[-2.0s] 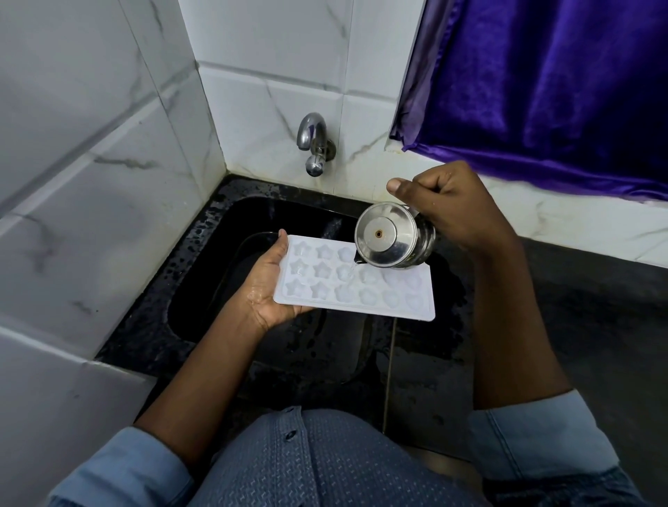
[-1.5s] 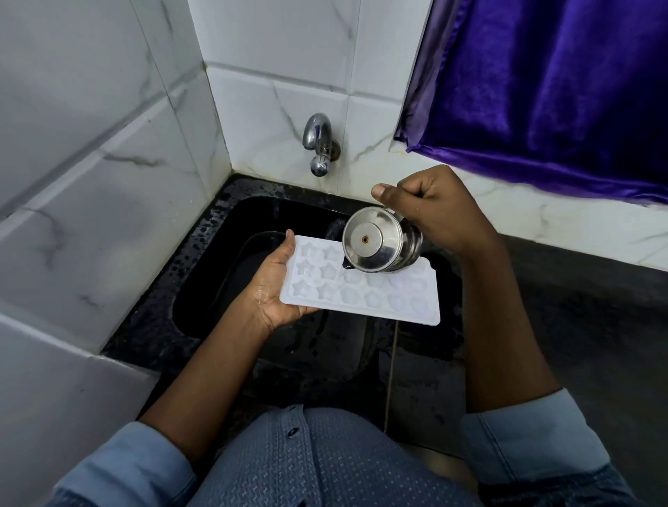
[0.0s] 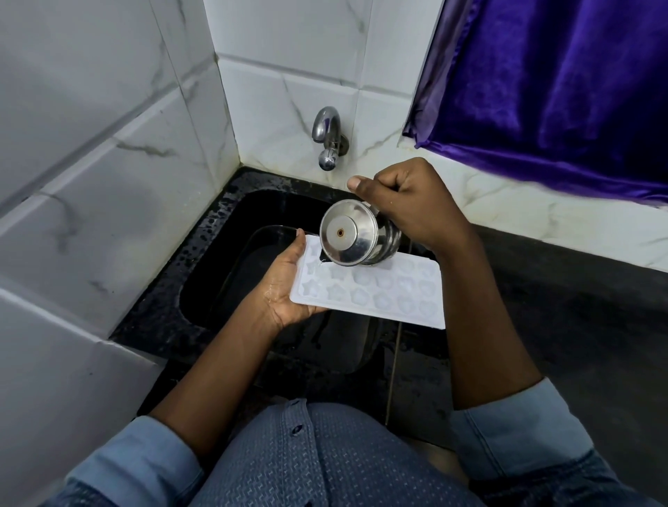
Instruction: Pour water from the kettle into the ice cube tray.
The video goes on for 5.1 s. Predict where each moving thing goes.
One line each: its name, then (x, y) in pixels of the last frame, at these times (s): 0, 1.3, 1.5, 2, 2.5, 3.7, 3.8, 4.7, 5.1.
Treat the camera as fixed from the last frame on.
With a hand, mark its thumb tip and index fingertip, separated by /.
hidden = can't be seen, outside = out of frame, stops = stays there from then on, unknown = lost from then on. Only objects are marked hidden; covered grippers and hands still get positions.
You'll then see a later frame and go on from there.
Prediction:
small steel kettle: (358, 233) (352, 231) (363, 228) (439, 233) (493, 258) (446, 260) (445, 259) (445, 263) (454, 263)
white ice cube tray: (368, 282) (364, 281) (362, 279) (362, 282) (384, 295) (408, 301) stops
left hand: (306, 229)/(349, 250) (300, 229)/(342, 253) (295, 230)/(338, 252) (296, 232)/(340, 256) (325, 243)/(365, 269) (352, 255)/(387, 277) (353, 254)/(387, 277) (360, 256)/(393, 279) (355, 254)/(395, 277)
right hand: (353, 178)/(404, 204) (352, 175)/(398, 207) (377, 171)/(409, 212) (476, 188)/(482, 217) (532, 228)/(536, 253) (466, 256)/(470, 261) (465, 254)/(468, 260) (467, 255)/(467, 267) (475, 269)/(455, 284)

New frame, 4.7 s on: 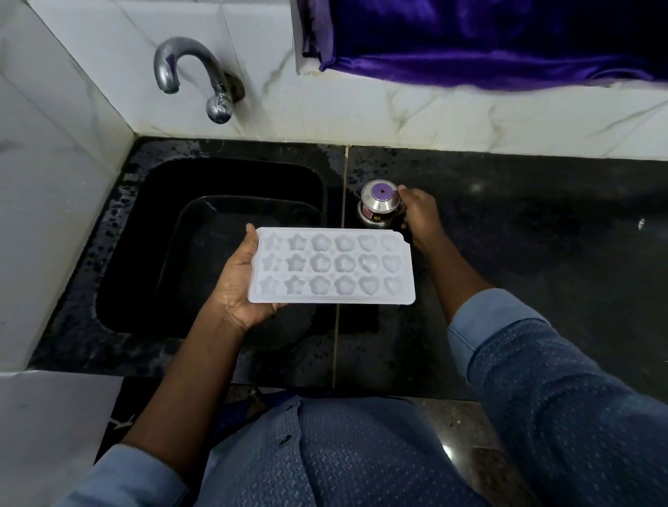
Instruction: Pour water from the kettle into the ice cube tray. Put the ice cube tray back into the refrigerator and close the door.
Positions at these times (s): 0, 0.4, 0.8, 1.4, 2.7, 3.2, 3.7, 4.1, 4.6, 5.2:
white ice cube tray: (332, 266) (325, 263) (321, 271) (274, 290) (35, 484) outside outside outside outside hidden
left hand: (255, 227)/(305, 242) (245, 226)/(301, 241) (237, 235)/(289, 251) (173, 271)/(231, 273) outside outside outside unknown
right hand: (400, 190)/(401, 204) (394, 211)/(377, 231) (394, 228)/(363, 240) (337, 232)/(323, 244) (32, 367)/(50, 385) outside outside outside unknown

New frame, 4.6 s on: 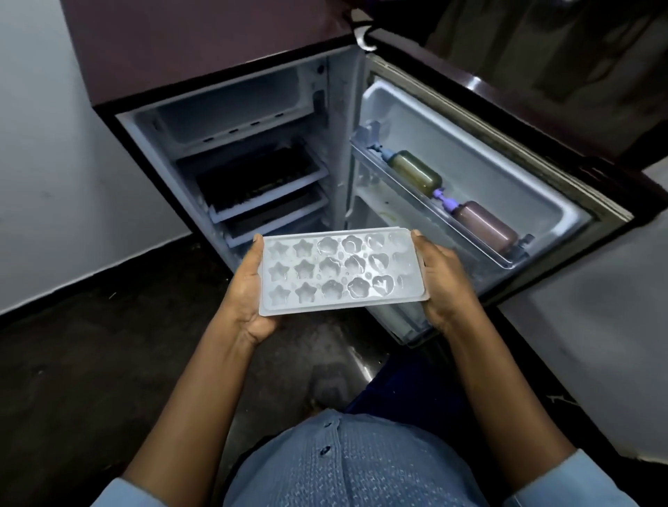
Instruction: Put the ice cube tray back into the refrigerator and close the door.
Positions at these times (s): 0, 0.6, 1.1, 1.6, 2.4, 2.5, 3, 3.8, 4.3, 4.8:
white ice cube tray: (342, 271) (307, 242) (294, 213) (269, 175) (256, 140) (255, 136) (242, 118) (236, 113) (240, 110) (235, 103)
left hand: (262, 235)/(305, 249) (234, 236)/(266, 230) (221, 225)/(251, 219) (200, 183)/(219, 181) (198, 144)/(214, 142) (200, 142)/(217, 141) (187, 120)/(202, 129) (206, 123)/(195, 115) (242, 135)/(225, 112) (240, 127)/(222, 100)
right hand: (414, 235)/(393, 245) (351, 204)/(344, 209) (330, 175)/(327, 175) (317, 151)/(316, 143) (293, 115)/(292, 110) (292, 110)/(288, 104) (276, 96)/(272, 95) (261, 113)/(273, 90) (263, 137)/(264, 107) (253, 124)/(256, 99)

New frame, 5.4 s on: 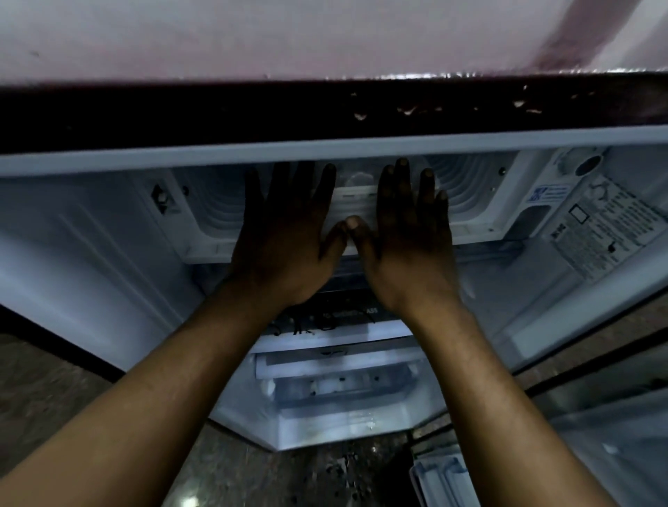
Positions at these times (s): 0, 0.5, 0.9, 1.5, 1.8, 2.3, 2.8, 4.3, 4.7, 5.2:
maroon refrigerator door: (605, 450) (605, 450) (605, 450) (605, 450) (605, 450) (605, 450) (605, 450) outside outside outside
left hand: (346, 223)/(326, 165) (342, 271)/(325, 213) (360, 329)/(322, 239) outside/(525, 344) unknown
right hand: (355, 217)/(393, 167) (354, 248)/(406, 209) (362, 298)/(425, 258) outside unknown

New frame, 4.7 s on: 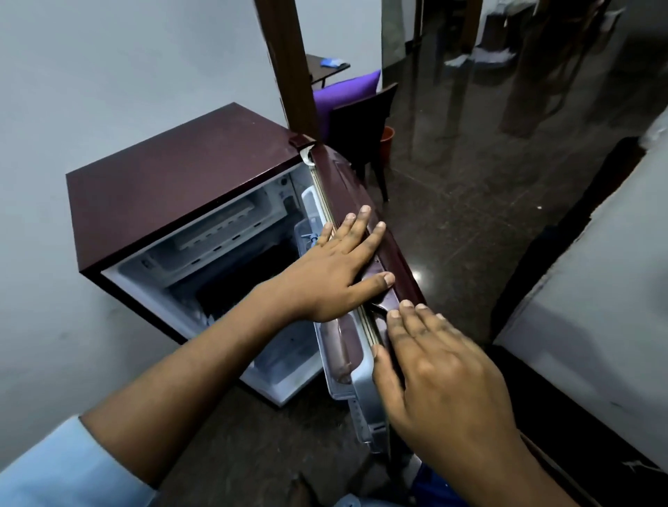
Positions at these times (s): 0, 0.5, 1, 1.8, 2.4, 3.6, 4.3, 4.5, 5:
maroon refrigerator door: (355, 293) (312, 283) (271, 292) (232, 290) (214, 279) (230, 260) (181, 254) (181, 257) (179, 264)
left hand: (389, 274)/(381, 220) (320, 277)/(319, 227) (249, 268)/(259, 236) (190, 250)/(204, 219) (134, 229)/(161, 213) (143, 224)/(162, 205) stops
right hand: (387, 348)/(401, 318) (298, 376)/(303, 338) (212, 366)/(220, 325) (133, 345)/(157, 304) (174, 316)/(164, 320) (156, 309)/(167, 344) (118, 259)/(123, 249) (115, 251)/(123, 239) (115, 248)/(127, 238)

